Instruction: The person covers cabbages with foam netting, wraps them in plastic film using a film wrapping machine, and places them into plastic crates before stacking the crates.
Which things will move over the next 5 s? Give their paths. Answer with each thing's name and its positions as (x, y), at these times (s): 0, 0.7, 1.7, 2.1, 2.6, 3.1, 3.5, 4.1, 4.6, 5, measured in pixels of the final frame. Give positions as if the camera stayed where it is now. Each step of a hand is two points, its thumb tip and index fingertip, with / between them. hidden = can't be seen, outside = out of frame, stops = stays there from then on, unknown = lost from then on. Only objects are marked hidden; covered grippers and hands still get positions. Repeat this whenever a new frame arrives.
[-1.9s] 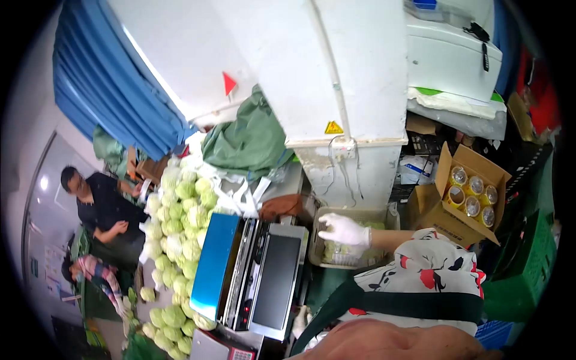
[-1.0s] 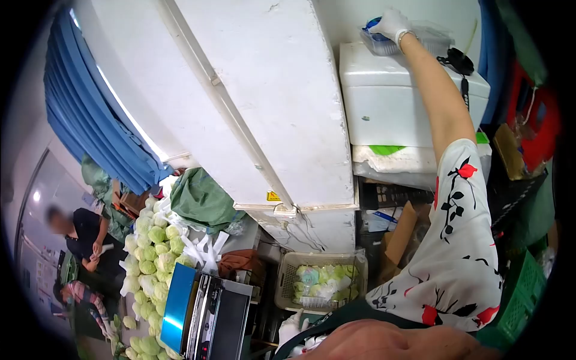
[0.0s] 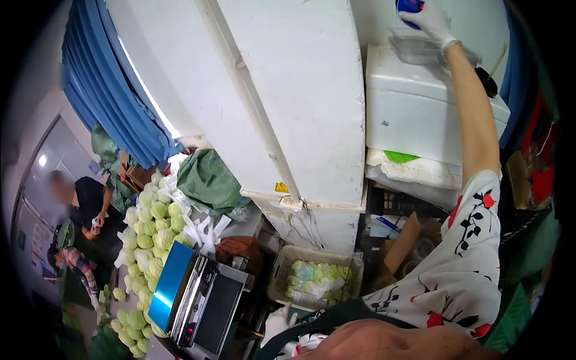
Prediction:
small blue and white speaker: (409, 9) (303, 304) (275, 299) (275, 300) (280, 310) (289, 310) (291, 305) (279, 291) (260, 290) (252, 268)
left hand: (295, 316)/(288, 304) (298, 291)/(310, 285) (271, 294)/(279, 285) (270, 295)/(277, 286) (272, 299)/(287, 291) (280, 301)/(295, 297) (282, 297)/(297, 295) (265, 287)/(286, 288) (248, 289)/(260, 287) (239, 269)/(250, 263)
right hand: (402, 18)/outside (319, 314)/(293, 278) (292, 305)/(292, 290) (288, 305)/(289, 292) (279, 308)/(274, 298) (285, 308)/(284, 300) (285, 297)/(285, 291) (298, 266)/(299, 268) (293, 263)/(294, 265) (291, 256)/(292, 255)

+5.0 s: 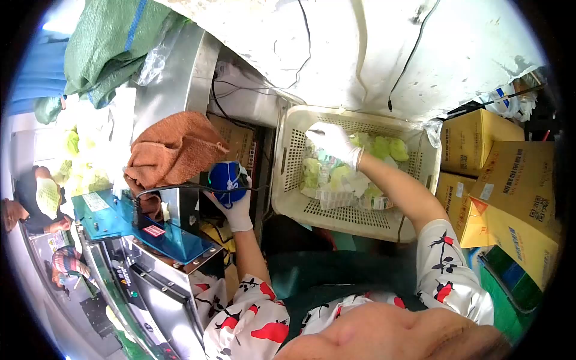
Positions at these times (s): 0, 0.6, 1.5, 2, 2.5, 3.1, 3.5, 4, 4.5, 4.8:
small blue and white speaker: (228, 181) (228, 158) (251, 151) (259, 147) (260, 146) (257, 147) (257, 147) (257, 150) stops
thin black charging cable: (252, 89) (252, 89) (255, 103) (253, 115) (251, 122) (249, 123) (247, 124) (247, 127) (246, 129) (245, 131)
left hand: (203, 190)/(223, 167) (207, 170)/(222, 142) (227, 158)/(239, 141) (233, 150)/(251, 132) (236, 148)/(253, 132) (235, 149)/(251, 133) (233, 150)/(249, 132) (237, 147)/(249, 133) (239, 148)/(254, 135) (240, 148)/(253, 135)
right hand: (309, 134)/(309, 132) (291, 112)/(291, 107) (289, 122)/(292, 123) (282, 145)/(271, 142) (265, 154)/(262, 147) (266, 154)/(261, 149) (266, 157)/(261, 150) (266, 161)/(262, 156) stops

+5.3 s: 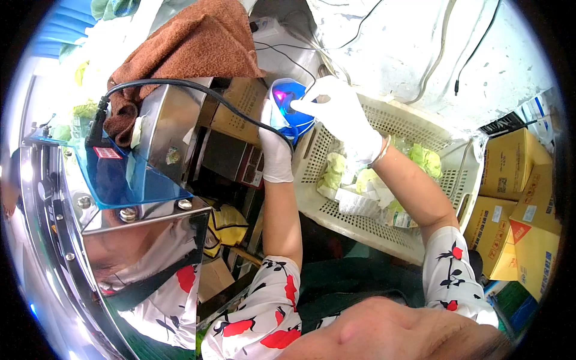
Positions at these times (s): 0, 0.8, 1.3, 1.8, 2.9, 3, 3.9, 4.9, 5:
small blue and white speaker: (291, 107) (286, 108) (282, 109) (281, 93) (271, 40) (267, 41) (271, 39) (271, 33) (271, 33)
thin black charging cable: (292, 60) (294, 61) (291, 62) (288, 48) (297, 40) (297, 40) (297, 40) hidden hidden
left hand: (266, 99)/(285, 86) (257, 105)/(270, 92) (260, 105)/(264, 94) (253, 84)/(264, 75) (254, 21)/(243, 28) (244, 20)/(232, 24) (278, 36)/(256, 24) (280, 185)/(262, 175) (307, 216)/(291, 203)
right hand: (296, 109)/(306, 106) (293, 107)/(307, 104) (294, 113)/(309, 111) (315, 95)/(316, 94) (360, 167)/(359, 165) (362, 169)/(360, 166) (359, 173)/(356, 169) (353, 202)/(353, 203) (353, 225)/(355, 225)

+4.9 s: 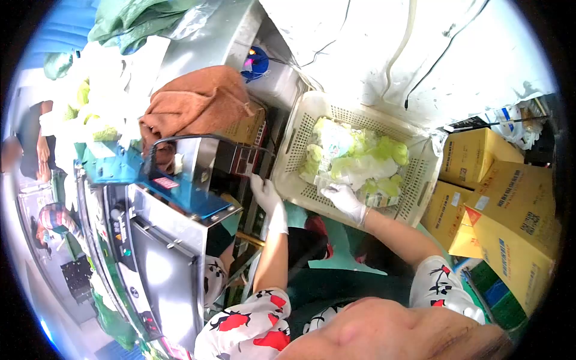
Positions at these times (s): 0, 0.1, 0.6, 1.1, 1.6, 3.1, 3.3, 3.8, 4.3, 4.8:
round cabbage in foam net: hidden hidden hidden (52, 130) (52, 130) (71, 270) (75, 266) (72, 270) stops
left hand: (268, 180)/(254, 172) (289, 201)/(276, 192) (315, 350)/(313, 327) outside/(133, 352) (59, 255)/(58, 243) (65, 273)/(68, 259) (67, 270)/(69, 256) (63, 274)/(67, 260) (122, 326)/(112, 323) outside/(89, 354)
right hand: (322, 190)/(324, 190) (322, 207)/(325, 207) (341, 276)/(343, 271) (77, 240)/(91, 228) (41, 156)/(49, 147) unknown

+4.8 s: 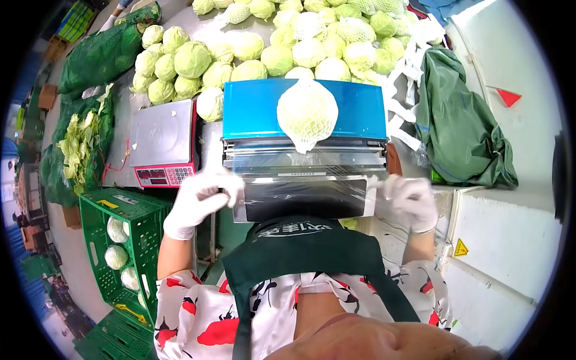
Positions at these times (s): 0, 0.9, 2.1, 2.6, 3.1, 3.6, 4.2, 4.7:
round cabbage in foam net: (307, 111) (308, 216) (319, 224) (232, 229) (117, 253) (121, 257) stops
cabbage in long foam net: (356, 30) (356, 30) (356, 30) (356, 30) (356, 30) (357, 28) (266, 63) (149, 133)
clear plastic wrapping film: (306, 180) (307, 201) (319, 224) (232, 229) (117, 253) (121, 257) stops
left hand: (236, 205)/(240, 173) (295, 208)/(297, 198) (288, 226)/(290, 215) (216, 233)/(225, 219) (104, 261)/(106, 269) (155, 118)/(149, 101) (231, 60)/(253, 59) (159, 134)/(135, 133)
right hand: (388, 190)/(386, 192) (328, 206)/(314, 201) (294, 221)/(292, 223) (262, 186)/(258, 176) (344, 102)/(349, 96) (342, 25)/(370, 20) (291, 74)/(276, 26) (298, 22)/(313, 13)

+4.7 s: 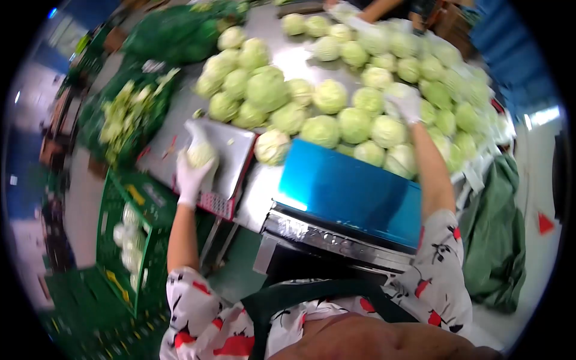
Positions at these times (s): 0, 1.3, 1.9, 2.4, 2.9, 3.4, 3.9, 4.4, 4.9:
cabbage in long foam net: (200, 153) (180, 196) (185, 253) (210, 233) (325, 186) (320, 155) (312, 151) (326, 153) (368, 205)
round cabbage in foam net: (398, 99) (213, 154) (216, 149) (225, 141) stops
small cabbage in long foam net: (326, 49) (326, 49) (326, 49) (326, 49) (326, 49) (323, 48) (326, 51) (403, 135) (392, 210)
left hand: (210, 161)/(185, 146) (179, 201)/(180, 188) (188, 255)/(196, 239) (214, 236)/(227, 207) (327, 205)/(308, 164) (327, 202)/(327, 157) (324, 192)/(328, 157) (327, 195)/(323, 154) (352, 220)/(350, 174)
right hand: (387, 93)/(405, 86) (199, 162)/(211, 134) (204, 149)/(230, 121) (260, 160)/(269, 147) (351, 162)/(349, 159) (325, 60)/(323, 38) (316, 53)/(318, 41) (418, 126)/(404, 122) (392, 203)/(407, 192)

